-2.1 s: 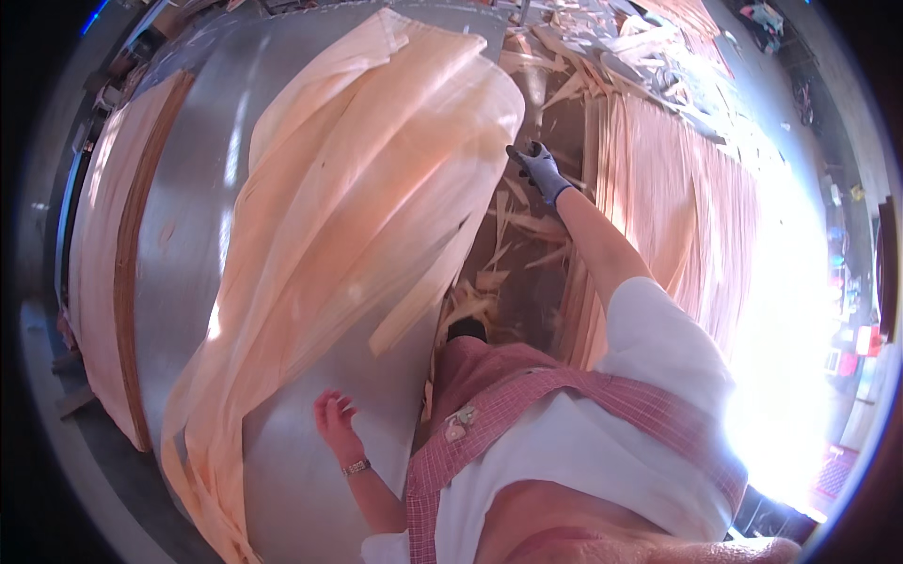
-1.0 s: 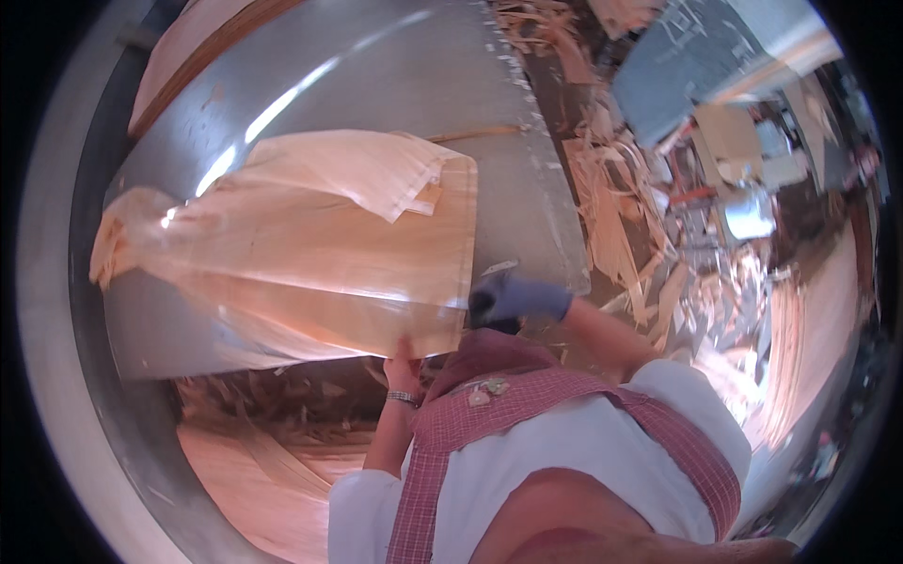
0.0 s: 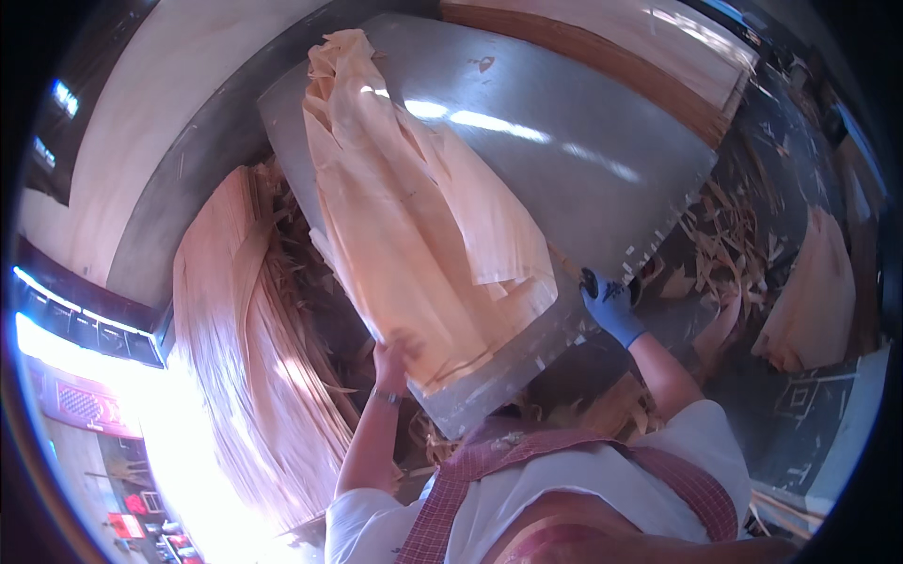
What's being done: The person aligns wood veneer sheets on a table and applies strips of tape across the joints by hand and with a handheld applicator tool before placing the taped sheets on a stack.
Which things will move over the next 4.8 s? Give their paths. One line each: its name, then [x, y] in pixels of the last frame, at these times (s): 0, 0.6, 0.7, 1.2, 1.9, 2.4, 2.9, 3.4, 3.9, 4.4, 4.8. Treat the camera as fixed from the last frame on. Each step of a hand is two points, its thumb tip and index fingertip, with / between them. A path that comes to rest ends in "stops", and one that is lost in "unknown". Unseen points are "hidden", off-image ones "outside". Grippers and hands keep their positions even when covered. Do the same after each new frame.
large thin veneer sheet: [416, 233] [432, 196] [426, 185] [455, 159] [465, 183] [457, 150] [489, 154] [476, 157] [482, 161] [518, 141] [565, 126]
long thin wooden stick: [564, 264] [587, 234] [575, 203] [624, 172] [644, 185] [635, 154] [664, 181] [656, 188] [664, 214] [673, 209] [689, 215]
left hand: [402, 340]/[400, 331] [450, 295]/[445, 291] [446, 283]/[443, 279] [472, 256]/[468, 256] [488, 333]/[478, 328] [490, 248]/[485, 246] [506, 270]/[496, 267] [492, 274]/[479, 276] [575, 174]/[553, 174] [663, 96]/[655, 98] [663, 146]/[658, 168]
right hand: [583, 287]/[587, 272] [604, 261]/[611, 248] [608, 241]/[614, 229] [643, 193]/[644, 184] [674, 206]/[671, 194] [673, 188]/[674, 183] [697, 220]/[698, 210] [700, 232]/[704, 229] [686, 243]/[691, 243] [703, 235]/[705, 239] [748, 255]/[747, 255]

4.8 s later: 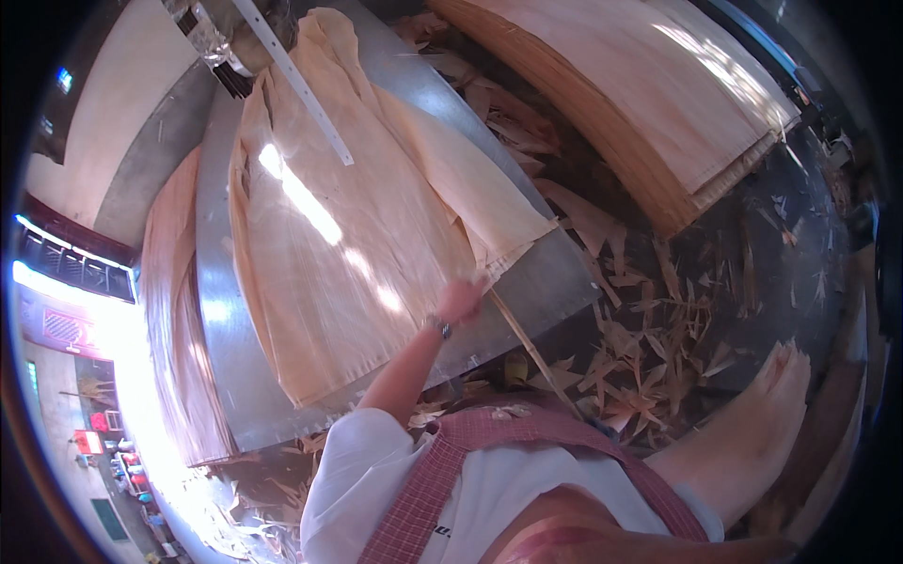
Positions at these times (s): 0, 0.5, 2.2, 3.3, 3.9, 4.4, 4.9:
large thin veneer sheet: [360, 226] [364, 226] [378, 201] [351, 146] [326, 113] [311, 103] [294, 95]
long thin wooden stick: [531, 348] [547, 346] [638, 83] hidden hidden hidden hidden
small dark utility knife: hidden hidden hidden [419, 73] [385, 25] [294, 58] [310, 37]
left hand: [491, 273]/[480, 295] [590, 390]/[592, 403] [491, 207]/[460, 216] [470, 127]/[448, 146] [412, 99]/[382, 111] [405, 104]/[395, 107] [396, 104]/[383, 109]
right hand: [576, 431]/[582, 427] [648, 427]/[647, 421] [768, 197]/[766, 182] [420, 73]/[417, 72] [371, 42]/[358, 40] [297, 57]/[294, 60] [311, 52]/[301, 54]

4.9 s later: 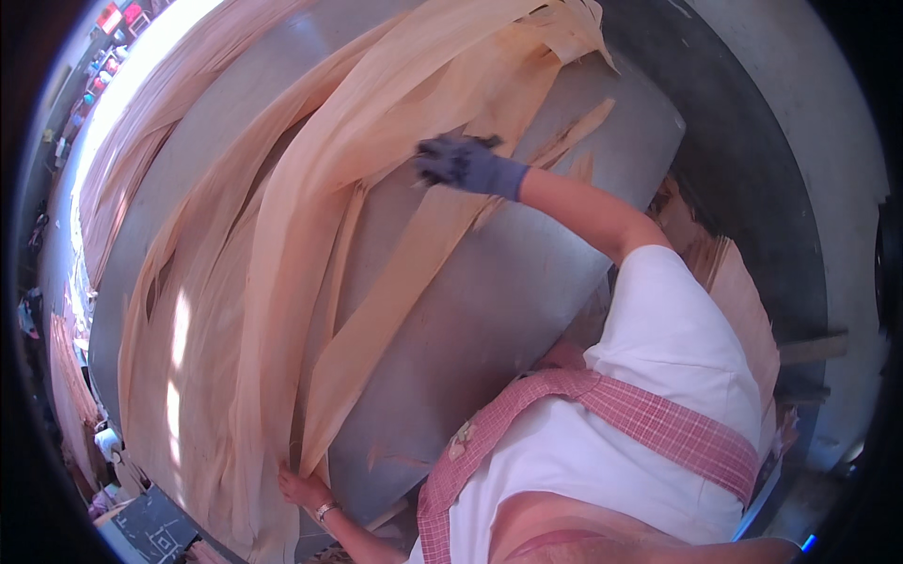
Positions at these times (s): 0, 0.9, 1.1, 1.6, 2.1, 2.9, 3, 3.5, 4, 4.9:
large thin veneer sheet: [282, 247] [414, 158] [426, 153] [402, 180] [349, 239] [376, 246] [353, 274] [294, 362] [277, 460] [203, 483]
small dark utility knife: [484, 142] [662, 134] hidden hidden hidden hidden hidden [324, 471] [317, 444] [212, 481]
left hand: [302, 471]/[284, 464] [295, 461]/[293, 453] [292, 460]/[290, 456] [285, 456]/[278, 446] [316, 458]/[315, 456] [334, 462]/[315, 449] [336, 479]/[304, 487] [344, 534]/[346, 533] [295, 560]/[315, 560] [198, 510]/[186, 516]
right hand: [428, 182]/[411, 159] [620, 111]/[627, 102] [620, 95]/[624, 93] [613, 100]/[614, 99] [665, 97]/[663, 94] [621, 44]/[632, 41] [597, 35]/[600, 25] [342, 477]/[303, 464] [316, 463]/[295, 464] [209, 477]/[196, 472]

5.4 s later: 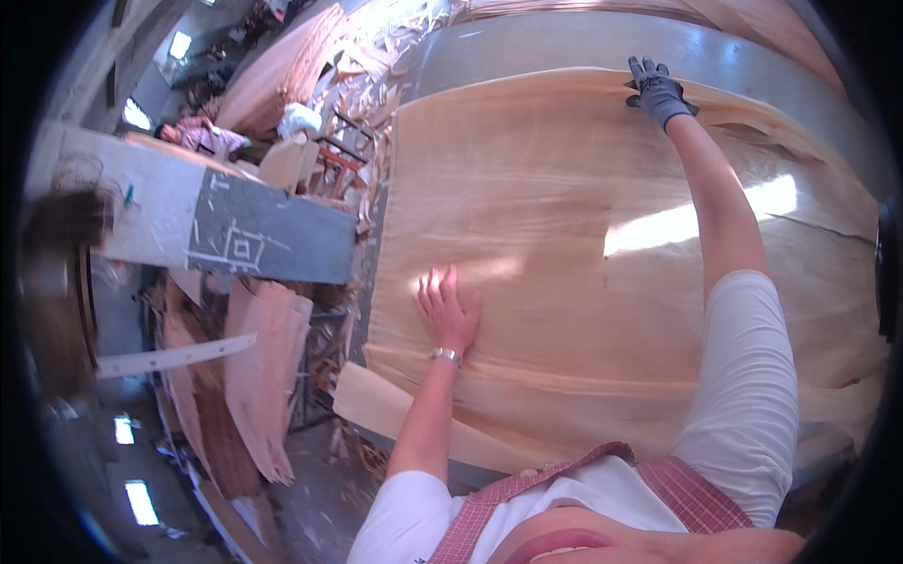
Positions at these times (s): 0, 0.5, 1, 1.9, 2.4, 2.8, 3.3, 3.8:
large thin veneer sheet: [593, 254] [649, 294] [638, 248] [731, 295] [738, 341] [752, 358] [802, 361] [851, 350]
small dark utility knife: [683, 106] [737, 259] [696, 69] [761, 333] [806, 474] [832, 455] hidden hidden
left hand: [479, 292]/[453, 266] [528, 194]/[531, 123] [508, 50]/[506, 16] [555, 411]/[542, 356] [609, 466]/[632, 432] [673, 459]/[697, 426] [755, 462]/[774, 438] [759, 436]/[765, 423]
right hand: [635, 95]/[636, 73] [683, 255]/[675, 225] [700, 71]/[703, 57] [714, 305]/[726, 282] [796, 437]/[806, 428] [822, 419]/[832, 409] [843, 430]/[852, 417] unknown

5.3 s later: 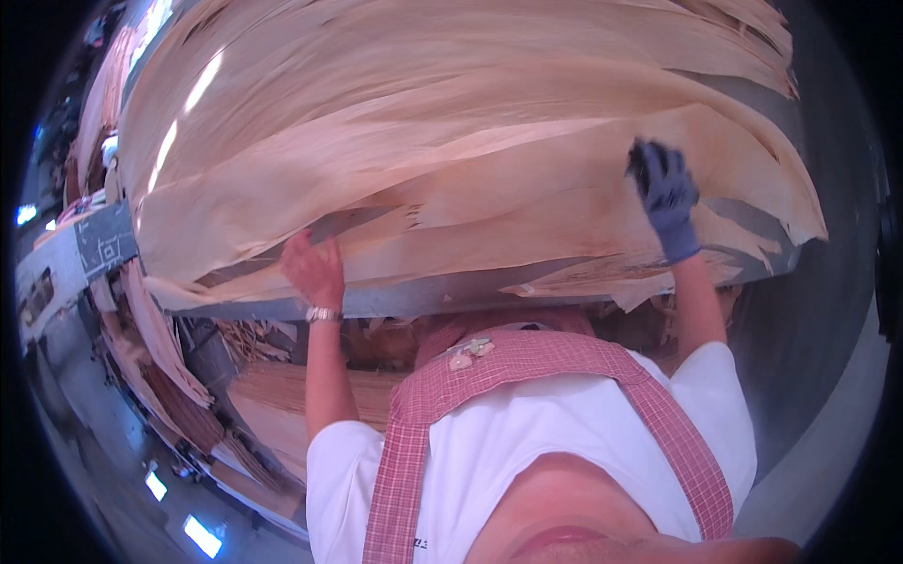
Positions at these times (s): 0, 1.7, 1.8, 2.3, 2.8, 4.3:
large thin veneer sheet: [459, 148] [282, 181] [273, 181] [217, 198] [208, 211] [238, 213]
small dark utility knife: [635, 166] [354, 178] [329, 188] [206, 217] [196, 200] [198, 281]
left hand: [327, 241]/[304, 225] [237, 268]/[241, 267] [237, 277]/[245, 277] [187, 292]/[184, 312] [192, 302]/[196, 303] [190, 308]/[188, 318]
right hand: [639, 163]/[641, 133] [350, 181]/[339, 160] [333, 191]/[325, 172] [206, 232]/[190, 222] [194, 211]/[183, 203] [195, 284]/[197, 270]

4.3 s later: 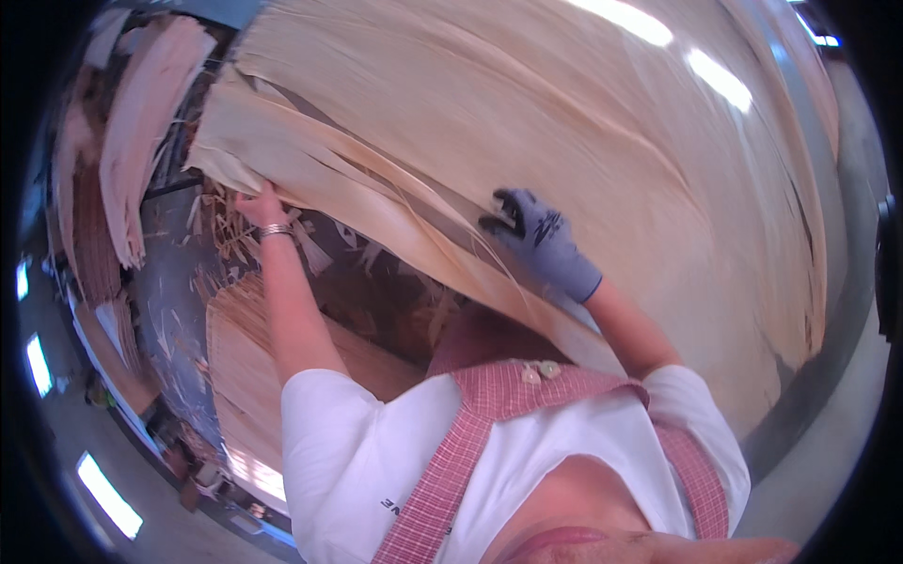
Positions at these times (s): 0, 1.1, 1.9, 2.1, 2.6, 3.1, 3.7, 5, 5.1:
large thin veneer sheet: [543, 162] [594, 239] [620, 259] [617, 258] [625, 248] [621, 221] [603, 224] [685, 292] [701, 315]
small dark utility knife: [497, 223] [637, 386] [631, 398] [638, 402] [639, 396] [643, 394] [641, 399] [664, 434] [675, 432]
left hand: [268, 177]/[245, 186] [347, 189]/[349, 193] [338, 179]/[371, 169] [373, 166]/[383, 170] [375, 156]/[359, 145] [311, 178]/[282, 186] [296, 167]/[296, 167] [589, 281]/[605, 244] [631, 336]/[666, 318]
right hand: [492, 226]/[503, 202] [606, 369]/[612, 358] [590, 398]/[595, 385] [598, 404]/[601, 390] [605, 394]/[604, 377] [608, 393]/[607, 377] [603, 397]/[606, 377] [664, 399]/[682, 393] [686, 395]/[701, 394]

